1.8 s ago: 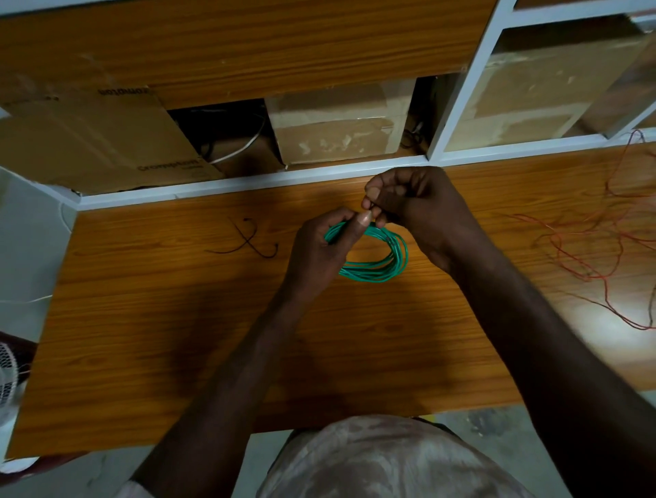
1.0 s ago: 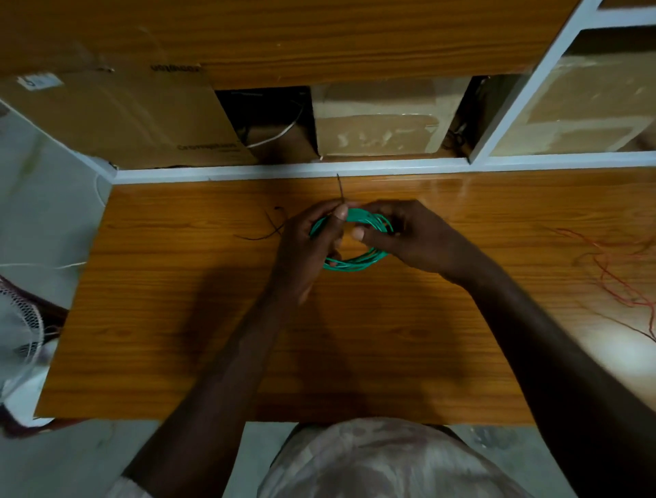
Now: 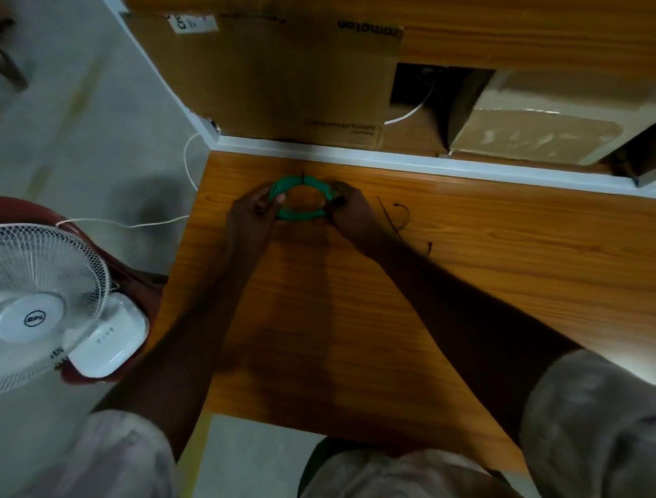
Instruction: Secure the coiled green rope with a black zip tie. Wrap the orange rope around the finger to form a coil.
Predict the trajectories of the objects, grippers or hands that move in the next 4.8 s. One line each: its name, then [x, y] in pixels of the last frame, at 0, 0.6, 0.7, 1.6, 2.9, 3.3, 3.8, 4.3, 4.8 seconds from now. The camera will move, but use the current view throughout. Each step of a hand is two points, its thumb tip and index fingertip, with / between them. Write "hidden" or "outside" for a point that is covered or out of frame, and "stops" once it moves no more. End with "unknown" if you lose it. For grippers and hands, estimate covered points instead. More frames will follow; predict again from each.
black zip tie: [303, 177] [286, 182] [289, 183] hidden hidden hidden hidden hidden hidden
left hand: [281, 194]/[274, 184] [271, 194]/[262, 190] [269, 196]/[259, 186] outside outside outside outside outside outside
right hand: [319, 203]/[323, 187] [304, 197]/[320, 179] [315, 200]/[331, 181] outside outside outside outside outside outside

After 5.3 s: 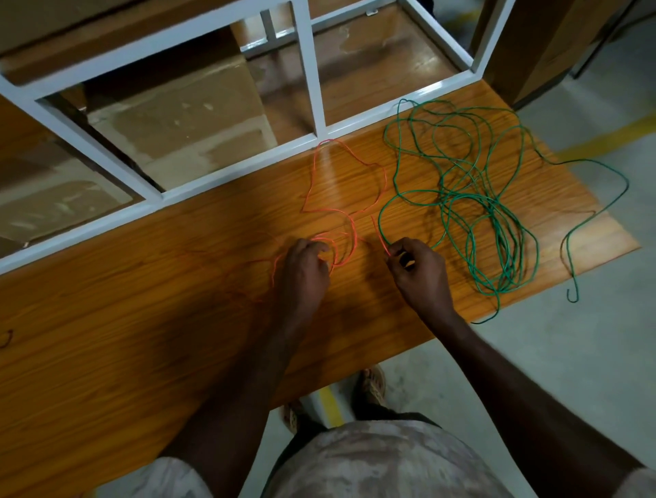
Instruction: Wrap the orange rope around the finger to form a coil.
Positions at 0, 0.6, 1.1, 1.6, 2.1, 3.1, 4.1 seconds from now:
orange rope: [333, 234] [333, 234] [316, 223] [323, 256] [237, 288] [229, 313] [241, 328]
left hand: [323, 265]/[327, 250] [345, 260]/[344, 263] [284, 230]/[294, 235] [194, 319]/[210, 322] outside outside/[50, 355] [42, 344]/[63, 311]
right hand: [393, 263]/[389, 257] [400, 262]/[401, 250] [321, 218]/[320, 185] [210, 292]/[187, 271] [87, 360]/[80, 349] [58, 310]/[72, 316] outside/[15, 396]

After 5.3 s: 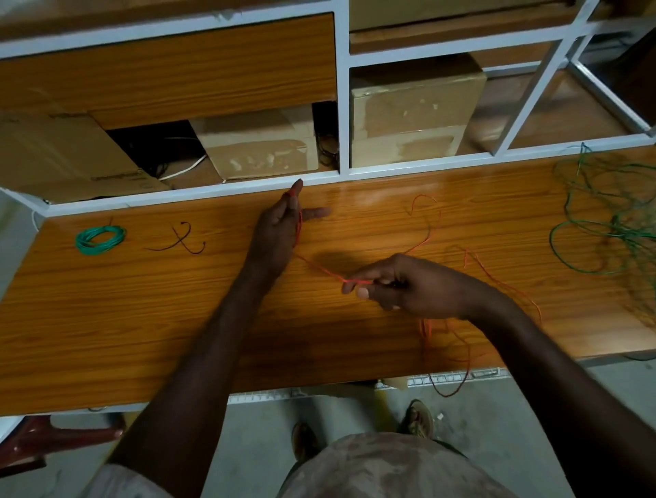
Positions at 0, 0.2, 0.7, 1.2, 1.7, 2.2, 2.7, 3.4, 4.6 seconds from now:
orange rope: [343, 277] [401, 284] [315, 231] [317, 208] [357, 257] [308, 219] [324, 196] [338, 264] [334, 256]
left hand: [294, 201]/[298, 185] [317, 229]/[329, 227] [295, 210]/[332, 196] [296, 179]/[303, 160] [357, 254]/[376, 254] [286, 194]/[319, 173] [333, 196]/[331, 167] [333, 257]/[369, 249] [328, 235]/[348, 223]
right hand: [363, 289]/[349, 293] [397, 208]/[387, 225] [394, 215]/[390, 225] [373, 274]/[363, 277] [423, 187]/[416, 199] [383, 242]/[381, 252] [385, 288]/[359, 274] [415, 236]/[405, 225] [405, 224]/[409, 216]

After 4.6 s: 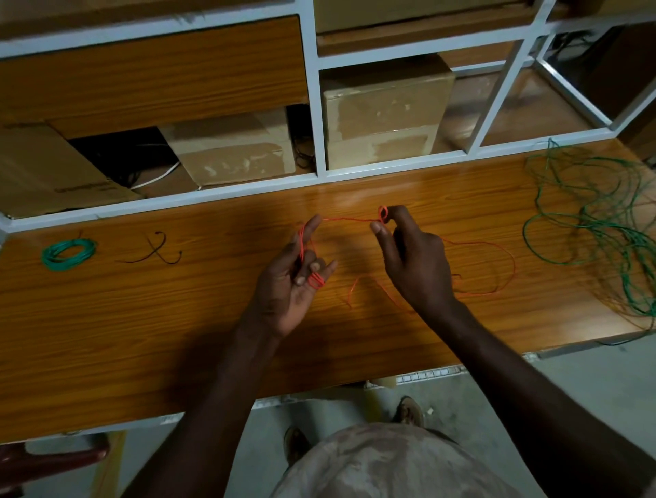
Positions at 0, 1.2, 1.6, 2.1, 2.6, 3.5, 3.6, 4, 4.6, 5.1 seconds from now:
orange rope: [310, 262] [302, 255] [314, 218] [300, 241] [333, 280] [340, 250] [347, 261] [357, 257] [321, 216] [327, 255]
left hand: [303, 240]/[323, 227] [289, 233]/[314, 219] [301, 191]/[314, 177] [305, 241]/[309, 222] [323, 259]/[357, 247] [344, 244]/[359, 241] [353, 254]/[373, 251] [347, 236]/[385, 226] [314, 192]/[326, 176] [331, 249]/[343, 235]
right hand: [378, 226]/[382, 218] [400, 239]/[384, 243] [348, 287]/[333, 295] [406, 229]/[401, 245] [396, 225]/[396, 237] [434, 196]/[428, 209] [440, 182]/[432, 196] [391, 225]/[391, 238] [376, 286]/[363, 298] [435, 186]/[426, 203]

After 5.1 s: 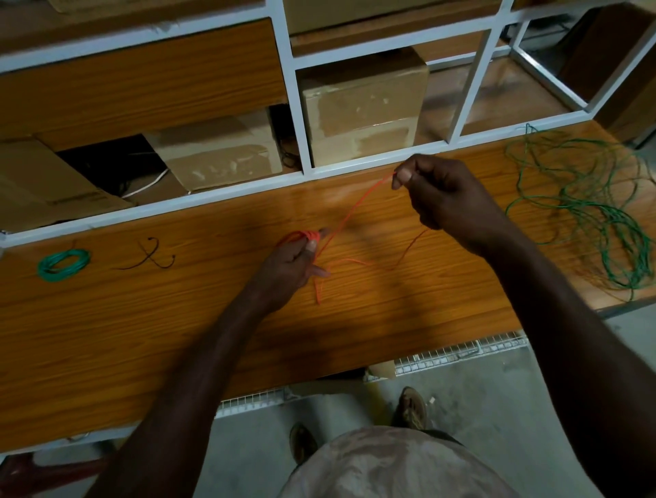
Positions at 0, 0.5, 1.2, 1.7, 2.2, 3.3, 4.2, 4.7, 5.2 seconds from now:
orange rope: [310, 246] [329, 251] [308, 200] [341, 270] [312, 212] [345, 251] [321, 217] [359, 254] [342, 253]
left hand: [314, 241]/[326, 227] [319, 234]/[353, 217] [304, 183]/[306, 161] [347, 261]/[367, 250] [290, 192]/[323, 171] [336, 231]/[370, 221] [327, 206]/[331, 188] [351, 240]/[391, 242] [320, 217]/[349, 253]
right hand: [405, 172]/[398, 189] [376, 196]/[377, 210] [348, 274]/[344, 283] [400, 186]/[395, 195] [359, 248]/[357, 258] [394, 205]/[393, 217] [375, 253]/[367, 266] [382, 216]/[378, 227] [369, 232]/[370, 243]

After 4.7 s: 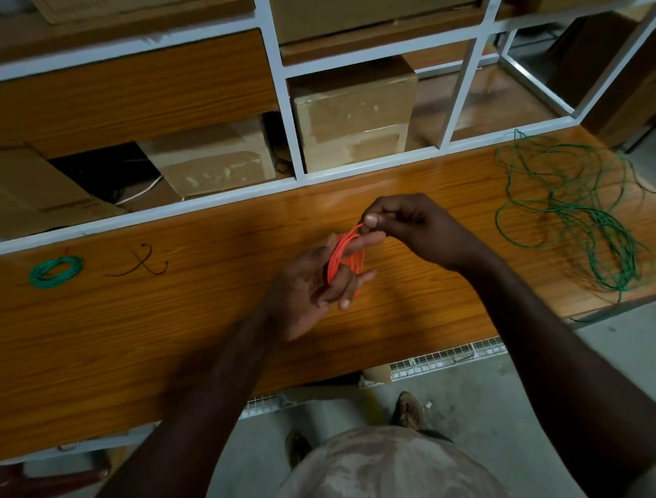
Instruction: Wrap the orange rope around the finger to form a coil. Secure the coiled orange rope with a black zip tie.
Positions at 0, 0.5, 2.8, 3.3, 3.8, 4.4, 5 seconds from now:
orange rope: [346, 259] [329, 258] hidden hidden [130, 273] [184, 241] [257, 229]
black zip tie: [137, 266] [137, 266] [137, 266] [141, 252] [146, 233] [228, 217] [255, 207]
left hand: [337, 245]/[378, 246] [307, 222]/[335, 257] unknown
right hand: [369, 220]/[365, 232] [356, 237]/[357, 248] [139, 254]/[138, 255] unknown

